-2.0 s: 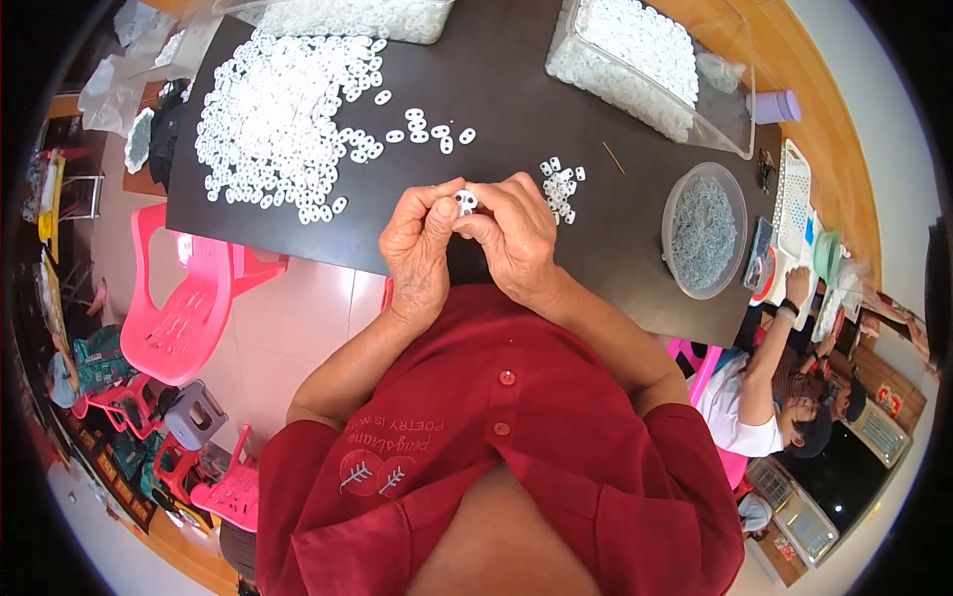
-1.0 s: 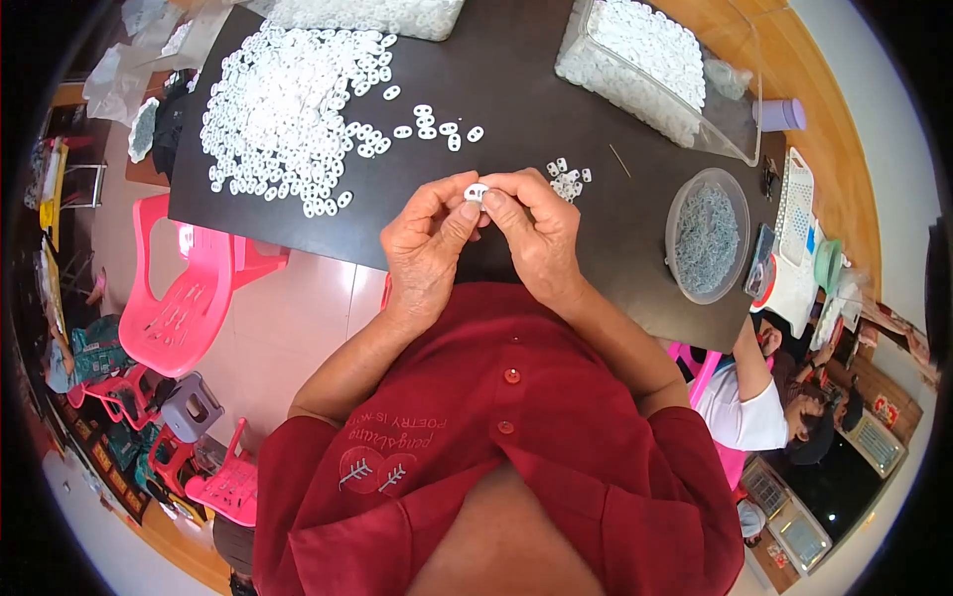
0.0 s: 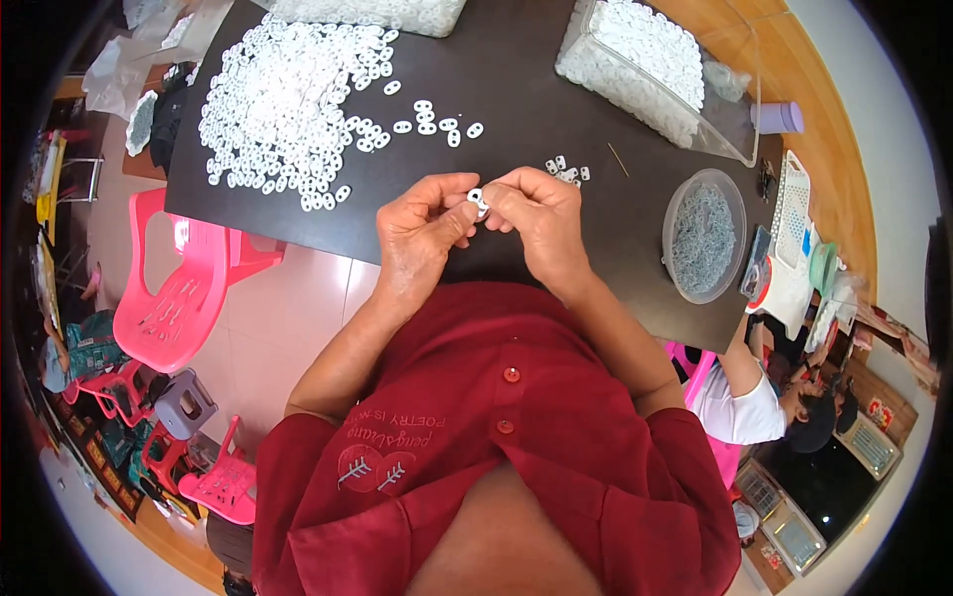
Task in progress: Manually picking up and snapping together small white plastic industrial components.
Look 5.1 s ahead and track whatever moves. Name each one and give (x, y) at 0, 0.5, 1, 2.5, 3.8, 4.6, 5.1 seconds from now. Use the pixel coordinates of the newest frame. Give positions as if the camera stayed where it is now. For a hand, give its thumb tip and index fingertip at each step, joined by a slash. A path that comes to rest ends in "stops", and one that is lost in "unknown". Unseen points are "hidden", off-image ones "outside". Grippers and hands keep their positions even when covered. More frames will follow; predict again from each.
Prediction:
small white plastic insert: (479, 213) (477, 208) (479, 215) (475, 218) (469, 208) (465, 210) (462, 204)
right hand: (490, 190)/(484, 196) (489, 186)/(481, 193) (481, 187)/(478, 200) (487, 185)/(483, 196) (470, 222)/(471, 192) (464, 219)/(470, 189) (465, 212)/(469, 184)

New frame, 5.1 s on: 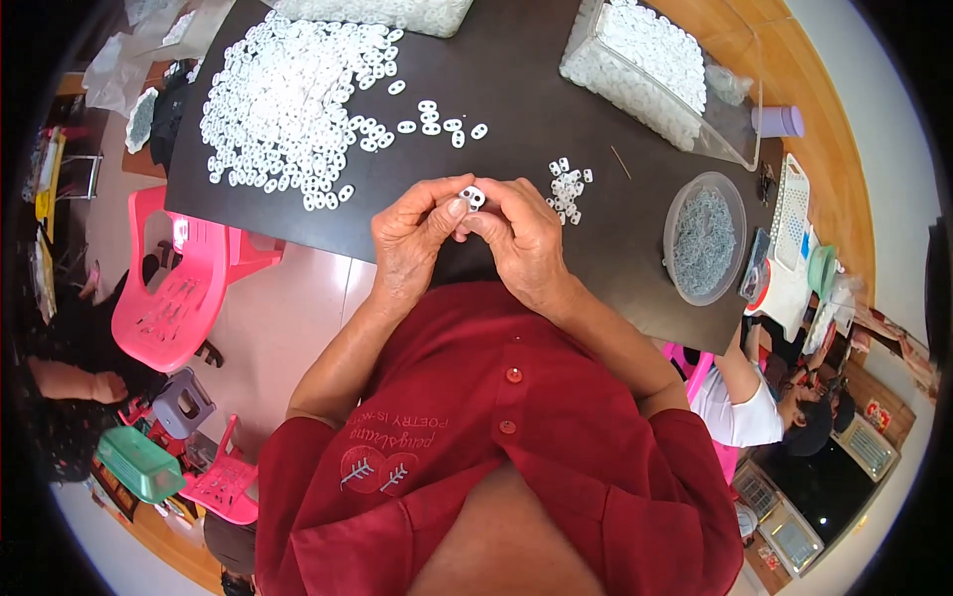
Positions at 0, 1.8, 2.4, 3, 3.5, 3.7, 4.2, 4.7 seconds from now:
white oval two-hole plastic shell: (479, 131) (479, 131) (479, 131) (479, 131) (484, 145) (486, 151) (491, 166) (521, 187)
left hand: (462, 203)/(468, 183) (460, 196)/(466, 187) (470, 199)/(481, 178) (435, 150)/(439, 138) (462, 131)/(458, 131) (469, 134)/(463, 134) (481, 166)/(478, 159) (514, 183)/(514, 181)
right hand: (471, 214)/(475, 186) (475, 206)/(480, 181) (502, 196)/(502, 185) (691, 97)/(697, 81) (711, 231)/(714, 225) (698, 243)/(699, 237) (671, 236)/(672, 230) (686, 238)/(691, 232)

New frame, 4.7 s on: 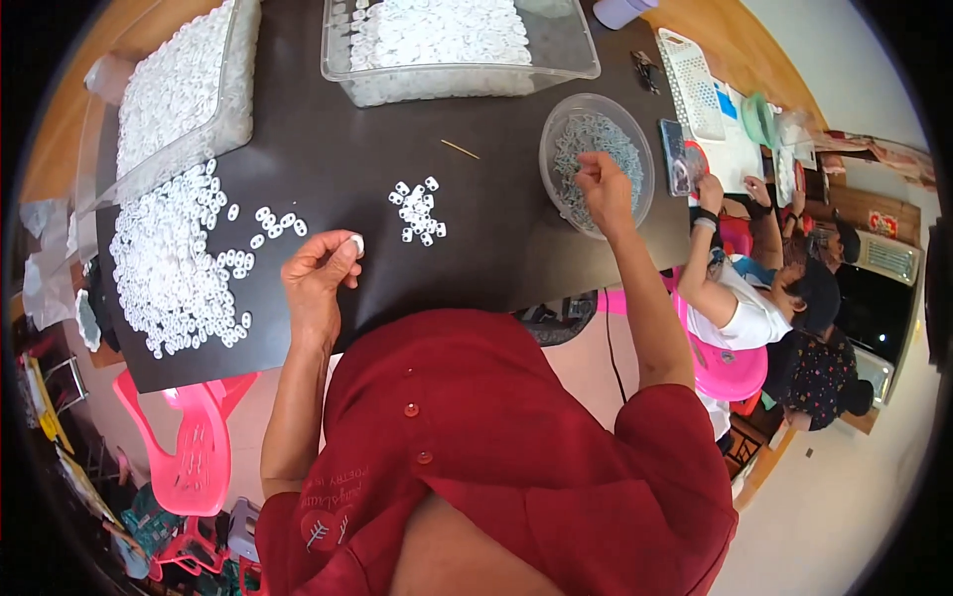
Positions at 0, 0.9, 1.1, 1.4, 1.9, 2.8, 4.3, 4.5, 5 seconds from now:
white oval two-hole plastic shell: (357, 244) (364, 262) (365, 266) (367, 272) (354, 273) (354, 273) hidden hidden hidden
tiny metal spring: hidden (381, 238) (377, 241) (376, 245) (371, 246) (360, 260) (437, 219) stops
left hand: (354, 242)/(356, 238) (370, 245)/(368, 229) (370, 250)/(368, 239) (373, 255)/(373, 254) (355, 251)/(359, 258) (352, 250)/(357, 259) (364, 211)/(363, 199) (360, 197)/(359, 187) (377, 237)/(379, 229)
right hand: (582, 174)/(585, 166) (387, 234)/(383, 229) (381, 237)/(378, 235) (380, 239)/(375, 236) (377, 242)/(371, 225) (367, 260)/(365, 252) (445, 224)/(445, 223) (445, 222)/(442, 219) (453, 220)/(449, 217)

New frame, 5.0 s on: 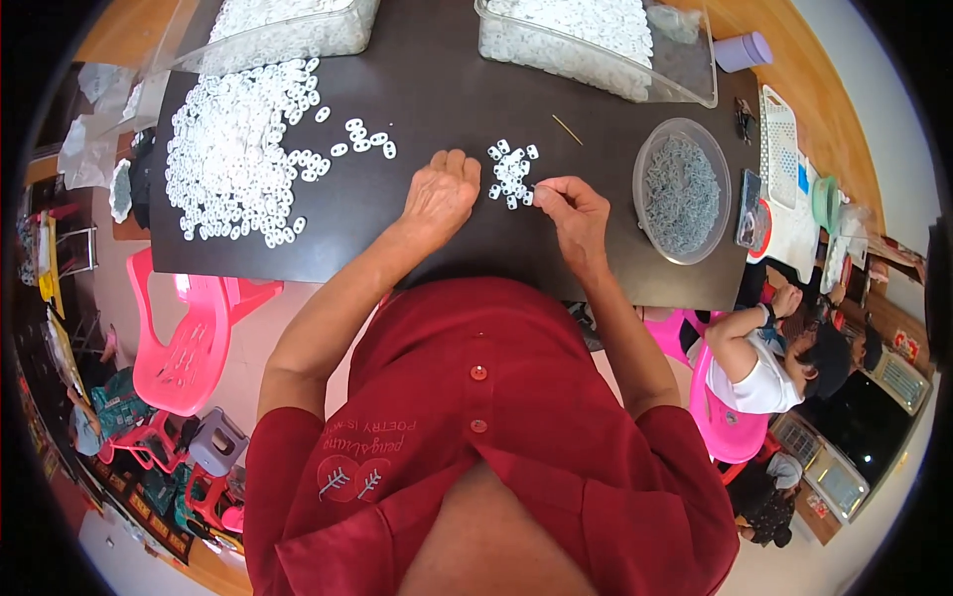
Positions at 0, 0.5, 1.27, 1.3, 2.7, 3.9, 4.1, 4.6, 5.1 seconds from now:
small white plastic insert: hidden hidden (424, 193) (424, 192) (416, 204) (410, 210) (405, 209) (388, 212) (388, 211)
tiny metal spring: (532, 186) (537, 186) (499, 186) (491, 186) (427, 204) (419, 209) (412, 207) (396, 209) (395, 206)
left hand: (459, 186)/(465, 178) (484, 192)/(487, 183) (426, 194)/(424, 185) (422, 192)/(420, 183) (418, 207)/(420, 201) (412, 212)/(415, 209) (407, 213)/(409, 208) (383, 210)/(388, 208) (383, 210)/(386, 204)
right hand: (542, 192)/(538, 188) (544, 193)/(543, 191) (508, 190)/(506, 186) (500, 191)/(498, 187) (436, 208)/(436, 205) (427, 208)/(423, 214) (459, 197)/(455, 194) (476, 197)/(471, 183) (435, 200)/(432, 191)

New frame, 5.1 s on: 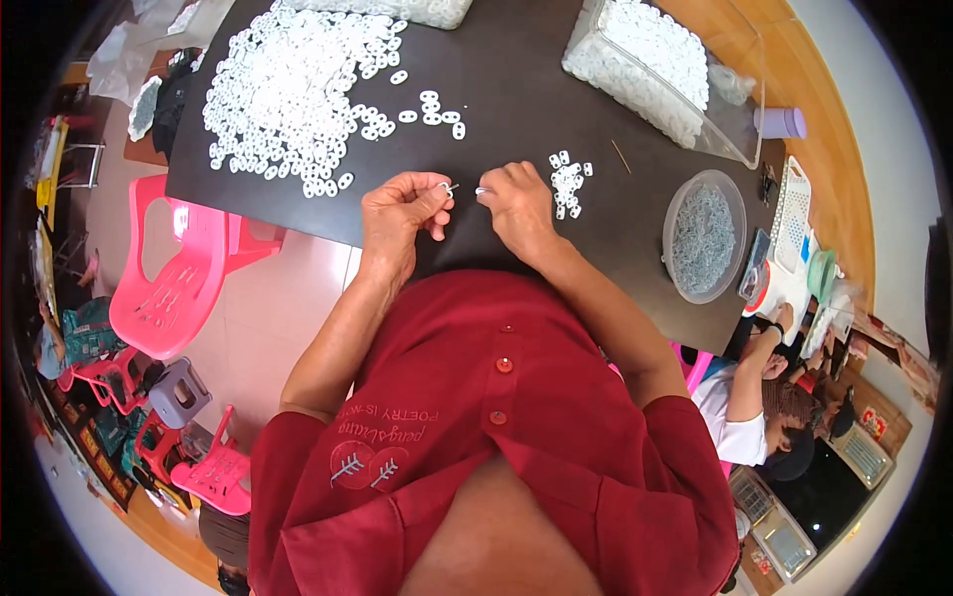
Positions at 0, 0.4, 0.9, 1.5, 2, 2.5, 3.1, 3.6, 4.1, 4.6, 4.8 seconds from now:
small white plastic insert: (447, 189) (462, 183) (470, 189) (477, 195) (471, 193) (470, 193) (471, 191) (473, 197) hidden hidden hidden
tiny metal spring: (454, 186) (468, 177) hidden hidden (476, 185) (475, 185) hidden hidden hidden hidden hidden
left hand: (443, 186)/(445, 182) (458, 180)/(462, 172) (467, 186)/(472, 180) (475, 191)/(481, 186) (467, 188)/(473, 181) (465, 189)/(469, 183) (468, 191)/(470, 181) (466, 187)/(470, 168) (464, 179)/(470, 167) stops
right hand: (485, 191)/(486, 182) (497, 175)/(489, 166) (488, 179)/(482, 171) (496, 180)/(489, 171) (495, 182)/(489, 175) (493, 175)/(481, 165) (489, 178)/(481, 170) (488, 185)/(477, 175) stops

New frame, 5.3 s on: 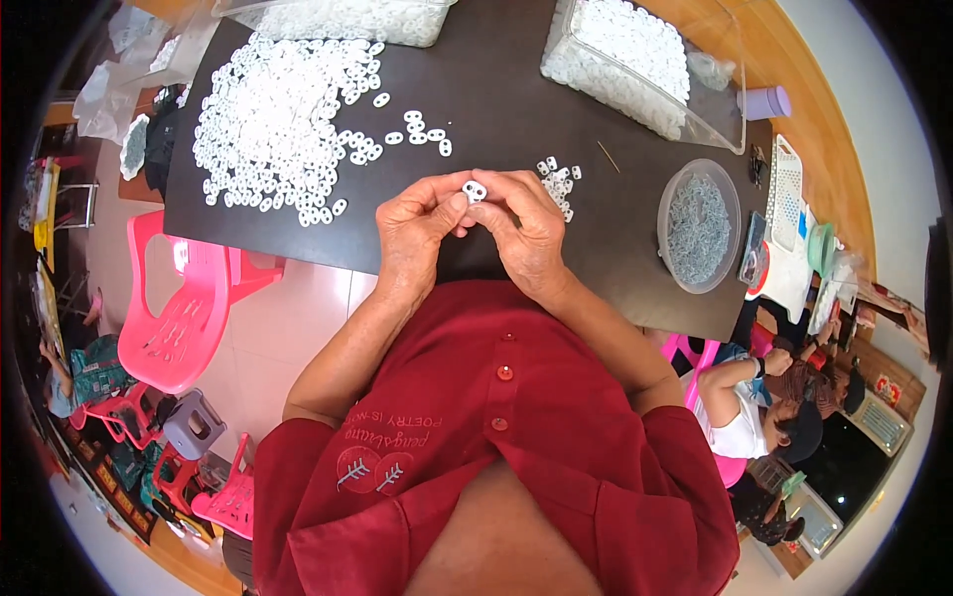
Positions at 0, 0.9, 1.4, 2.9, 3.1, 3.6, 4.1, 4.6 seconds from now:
white oval two-hole plastic shell: (475, 189) (472, 199) (471, 200) (467, 198) (469, 195) (474, 197) (469, 194) (554, 154)
left hand: (464, 196)/(470, 181) (466, 203)/(468, 183) (465, 200)/(466, 186) (450, 196)/(461, 188) (453, 193)/(463, 187) (453, 196)/(464, 186) (450, 196)/(461, 190) (456, 186)/(460, 164)
right hand: (480, 204)/(480, 180) (487, 203)/(479, 188) (486, 203)/(475, 189) (465, 213)/(470, 188) (466, 209)/(475, 187) (471, 204)/(481, 184) (465, 200)/(475, 182) (567, 164)/(568, 154)

